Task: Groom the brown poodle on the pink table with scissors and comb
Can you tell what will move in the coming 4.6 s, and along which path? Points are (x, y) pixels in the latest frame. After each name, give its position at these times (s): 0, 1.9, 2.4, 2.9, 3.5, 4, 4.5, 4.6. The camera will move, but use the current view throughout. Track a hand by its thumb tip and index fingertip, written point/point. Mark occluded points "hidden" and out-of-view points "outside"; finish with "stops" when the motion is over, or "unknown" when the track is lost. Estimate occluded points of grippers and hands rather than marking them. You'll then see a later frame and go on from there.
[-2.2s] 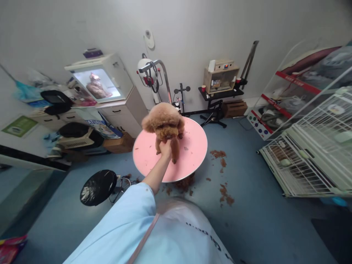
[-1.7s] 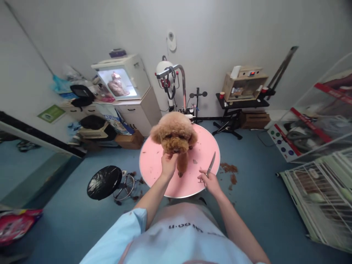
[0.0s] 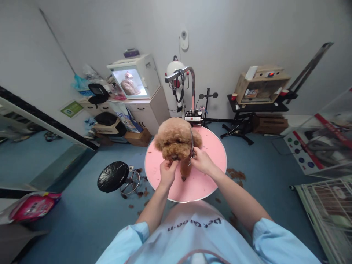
brown poodle: (178, 143) hidden hidden (162, 148) (167, 146) stops
curved metal grooming scissors: (193, 147) hidden (189, 161) (180, 169) (185, 150) (187, 147) (186, 149) (187, 145)

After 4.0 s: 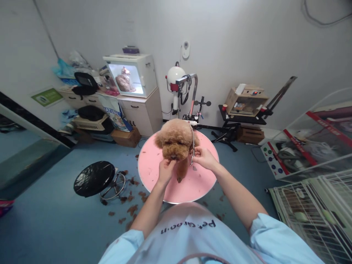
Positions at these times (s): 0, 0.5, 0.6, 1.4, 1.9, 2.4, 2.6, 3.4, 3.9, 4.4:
brown poodle: (178, 144) (177, 144) (177, 143) (169, 144) (167, 145) (168, 145) (168, 146) (171, 146) (170, 137) (174, 134)
curved metal grooming scissors: (194, 147) (193, 148) (194, 145) (170, 131) (168, 129) (170, 128) (171, 127) (192, 151) (203, 163) (180, 178)
left hand: (176, 159)/(177, 162) (176, 160)/(176, 162) (176, 159)/(176, 162) (175, 160)/(175, 169) (174, 161)/(172, 170) (174, 163)/(170, 172) (175, 163)/(172, 172) (176, 164)/(175, 173) (174, 150)/(178, 156) (177, 149)/(180, 154)
right hand: (191, 159)/(189, 154) (191, 159)/(190, 154) (191, 159)/(190, 153) (180, 125)/(181, 127) (177, 121)/(177, 125) (178, 121)/(179, 125) (182, 123)/(180, 124) unknown

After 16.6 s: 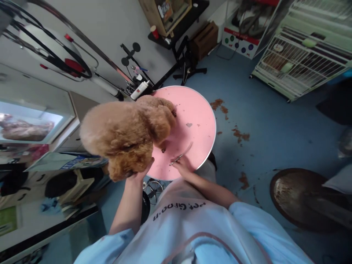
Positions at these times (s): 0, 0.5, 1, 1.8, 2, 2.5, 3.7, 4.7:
brown poodle: hidden hidden (146, 125) (124, 121) (122, 125) (119, 128) (117, 127) (121, 126)
curved metal grooming scissors: (181, 155) (220, 155) (208, 138) (187, 130) (186, 130) (182, 133) (182, 132) (194, 130)
right hand: (171, 163)/(175, 159) (209, 161)/(213, 158) (212, 145)/(206, 142) (192, 125)/(187, 128) (191, 125)/(186, 127) (187, 126)/(184, 127) (191, 126)/(182, 126) (197, 140)/(197, 140)

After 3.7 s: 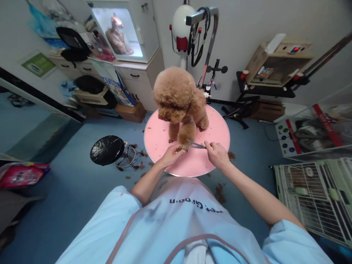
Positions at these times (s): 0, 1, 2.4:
curved metal grooming scissors: (200, 145) (207, 152) (191, 152)
left hand: (186, 150)/(184, 153) (185, 151)/(183, 153) (181, 155)/(183, 155)
right hand: (209, 148)/(205, 142) (202, 159)/(201, 159) (197, 156)/(194, 152)

